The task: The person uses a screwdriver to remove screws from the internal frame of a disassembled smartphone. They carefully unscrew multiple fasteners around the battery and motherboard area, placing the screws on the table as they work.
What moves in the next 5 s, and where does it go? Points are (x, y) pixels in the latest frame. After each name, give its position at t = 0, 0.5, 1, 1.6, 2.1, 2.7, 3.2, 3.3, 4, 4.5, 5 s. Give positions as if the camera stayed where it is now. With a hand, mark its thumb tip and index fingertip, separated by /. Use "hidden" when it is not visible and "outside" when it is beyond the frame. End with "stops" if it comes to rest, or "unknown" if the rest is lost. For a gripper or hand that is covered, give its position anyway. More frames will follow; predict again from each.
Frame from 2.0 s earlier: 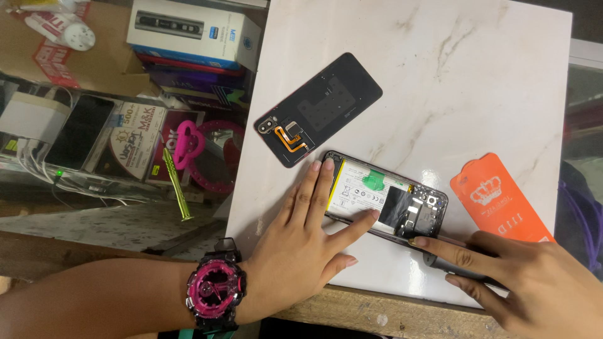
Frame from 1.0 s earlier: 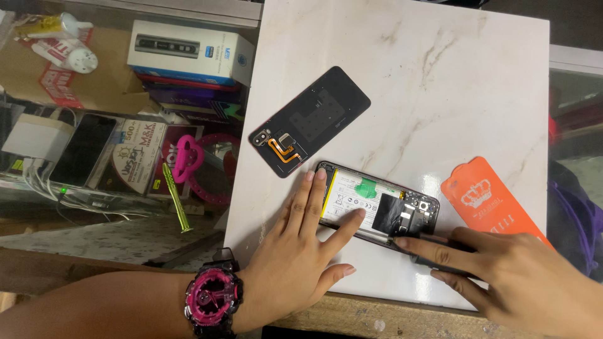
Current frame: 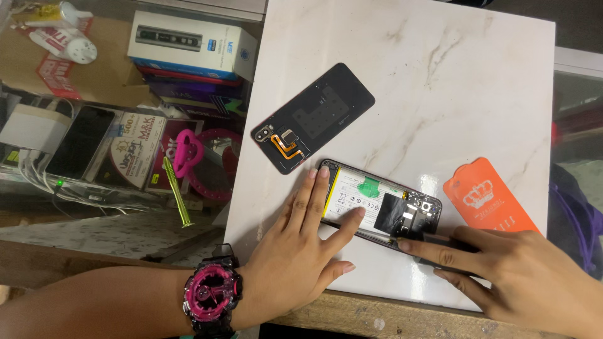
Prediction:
grey electric screwdriver: (437, 258) (436, 258) (440, 254) (457, 233) (452, 237) (455, 233) (453, 234) (452, 234) (421, 262) (430, 263) (430, 261)
left hand: (353, 269)/(361, 211) (351, 269)/(356, 214) (350, 262)/(357, 209) (308, 233)/(313, 224) (307, 233)/(311, 226) (307, 225)/(317, 205) (298, 213)/(307, 200) (301, 210)/(306, 201) (309, 233)/(337, 172) (319, 235)/(336, 163) (320, 235)/(337, 165)
right hand: (444, 276)/(407, 242) (445, 277)/(406, 243) (452, 276)/(413, 238) (470, 256)/(448, 213) (462, 258)/(436, 213) (467, 257)/(441, 213) (463, 256)/(436, 211) (462, 255)/(437, 211) (438, 294)/(408, 247) (443, 303)/(413, 257) (446, 292)/(410, 252)

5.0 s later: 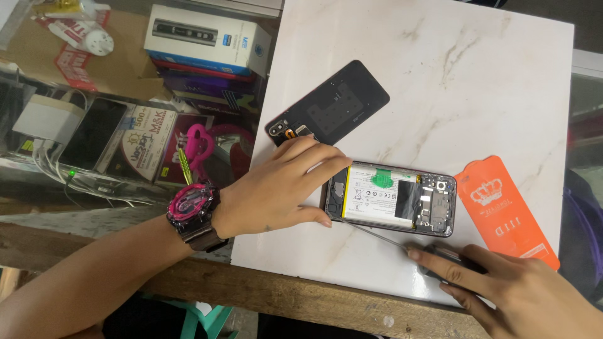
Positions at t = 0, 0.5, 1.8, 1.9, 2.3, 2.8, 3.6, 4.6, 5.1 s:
opened smartphone with exposed battery: (390, 199) (388, 198) (390, 184) (387, 176) (384, 180) (370, 165) stops
grey electric screwdriver: (435, 262) (431, 259) (436, 265) (438, 270) (453, 289) (461, 272) (458, 268) (452, 262) (449, 263)
black phone back cover: (328, 111) (328, 111) (328, 111) (328, 111) (328, 111) (315, 111) stops
orange screen protector: (505, 219) (505, 219) (505, 219) (505, 219) (505, 219) (505, 219) (505, 219) (493, 211) (490, 215)
left hand: (327, 230)/(347, 162) (326, 233)/(347, 161) (345, 242)/(338, 172) (353, 246)/(340, 175) (339, 238)/(368, 198) (343, 231)/(361, 199) (347, 240)/(386, 224) (350, 245)/(381, 220) (350, 242)/(380, 222)
right hand: (450, 293)/(416, 252) (449, 292)/(413, 251) (448, 303)/(418, 253) (452, 306)/(423, 258) (468, 322)/(445, 277) (477, 308)/(451, 265) (477, 299)/(444, 260) (475, 298)/(430, 262) (471, 298)/(429, 266)

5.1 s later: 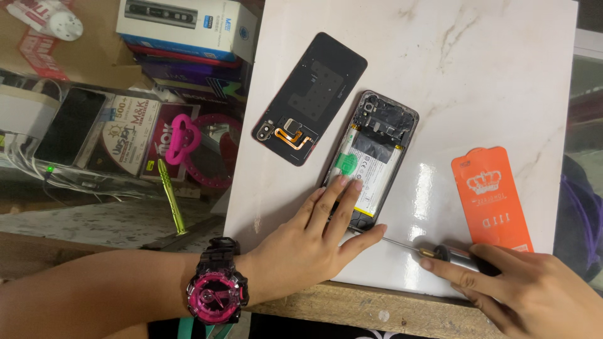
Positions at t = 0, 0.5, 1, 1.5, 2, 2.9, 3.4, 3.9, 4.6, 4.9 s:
grey electric screwdriver: (449, 258) (441, 252) (438, 249) (433, 247) (431, 247) (444, 277) (471, 284) (478, 288) (531, 258) (472, 252)
left hand: (350, 243)/(382, 222) (345, 237)/(374, 215) (336, 227)/(351, 210) (343, 232)/(340, 205) (345, 235)/(345, 206) (343, 273)/(349, 255) (360, 281)/(355, 273) (350, 295)/(344, 277) (340, 262)/(336, 255) (330, 261)/(324, 243)
right hand: (471, 293)/(429, 261) (468, 290)/(421, 256) (458, 285)/(415, 250) (453, 286)/(410, 252) (449, 281)/(409, 249) (474, 303)/(435, 282) (504, 316)/(469, 291) (522, 319)/(482, 295) (527, 300)/(490, 266) (492, 287)/(465, 248)

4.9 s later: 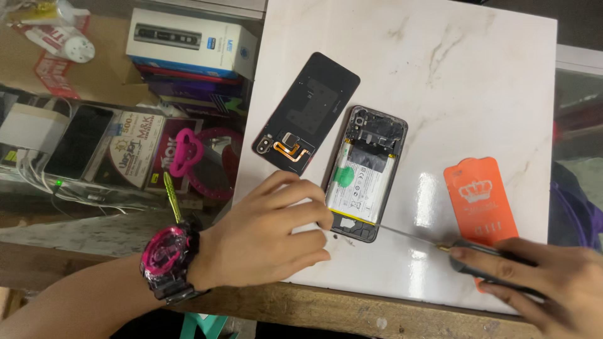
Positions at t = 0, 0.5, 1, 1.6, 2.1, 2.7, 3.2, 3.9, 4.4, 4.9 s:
opened smartphone with exposed battery: (364, 173) (364, 173) (357, 179) (349, 177) (345, 175) (347, 177) (348, 177) (343, 183) (355, 184) (343, 188)
grey electric screwdriver: (467, 257) (427, 270) (424, 266) (424, 265) (420, 265) (421, 266) (423, 266) (434, 267) (478, 245) (460, 259)
black phone back cover: (306, 114) (306, 114) (306, 114) (306, 114) (306, 114) (306, 114) (306, 114) (287, 111) (286, 112) (282, 114)
left hand: (324, 262)/(318, 245) (360, 338)/(377, 271) (362, 332)/(372, 255) (364, 334)/(378, 257) (364, 335)/(384, 260) (366, 337)/(390, 259) (364, 328)/(382, 253) (361, 312)/(384, 248) (343, 241)/(362, 189) (361, 242)/(361, 209)
right hand: (488, 292)/(460, 254) (445, 308)/(417, 269) (444, 306)/(410, 264) (447, 302)/(413, 268) (442, 303)/(411, 266) (440, 303)/(413, 265) (442, 304)/(415, 261) (452, 303)/(423, 267) (497, 272)/(470, 233) (480, 288)/(457, 252)

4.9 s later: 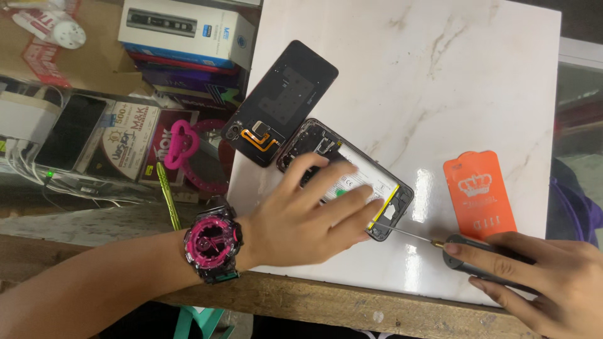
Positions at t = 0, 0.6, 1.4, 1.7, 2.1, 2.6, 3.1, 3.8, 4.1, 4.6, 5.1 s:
grey electric screwdriver: (460, 252) (479, 292) (513, 285) (473, 290) (473, 293) (466, 298) (461, 299) (466, 285) (464, 270) (467, 267) (466, 264)
left hand: (363, 236)/(362, 202) (355, 278)/(351, 264) (344, 259)/(332, 255) (369, 322)/(392, 293) (386, 324)/(413, 276) (390, 318)/(416, 269) (406, 328)/(440, 280) outside/(437, 255) (415, 331)/(446, 249) (415, 326)/(431, 245) (420, 332)/(439, 248)
right hand: (479, 281)/(457, 245) (520, 329)/(486, 291) (518, 304)/(501, 267) (494, 327)/(476, 287) (494, 327)/(471, 288) (491, 324)/(460, 292) (486, 327)/(460, 297) (485, 317)/(460, 280) (486, 306)/(460, 267) (489, 296)/(465, 262) (489, 295)/(461, 260)

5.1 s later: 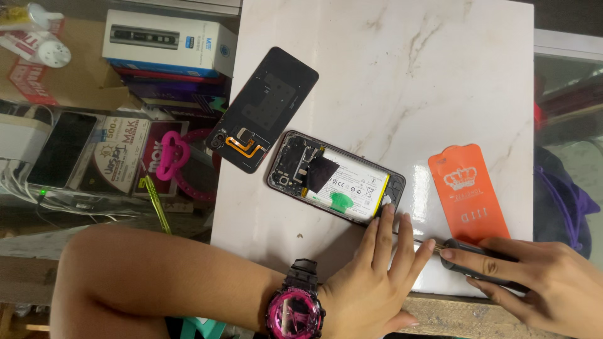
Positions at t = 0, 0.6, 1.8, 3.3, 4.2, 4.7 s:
grey electric screwdriver: (455, 255) (451, 254) (475, 297) (446, 243) stops
left hand: (414, 324)/(427, 240) (413, 321)/(423, 236) (367, 308)/(372, 278) (359, 306)/(374, 261) (401, 315)/(423, 247) (404, 316)/(416, 238)
right hand: (479, 284)/(450, 252) (475, 284)/(445, 251) (490, 315)/(475, 298) (467, 273)/(439, 239) (472, 273)/(444, 241) (470, 273)/(443, 241)

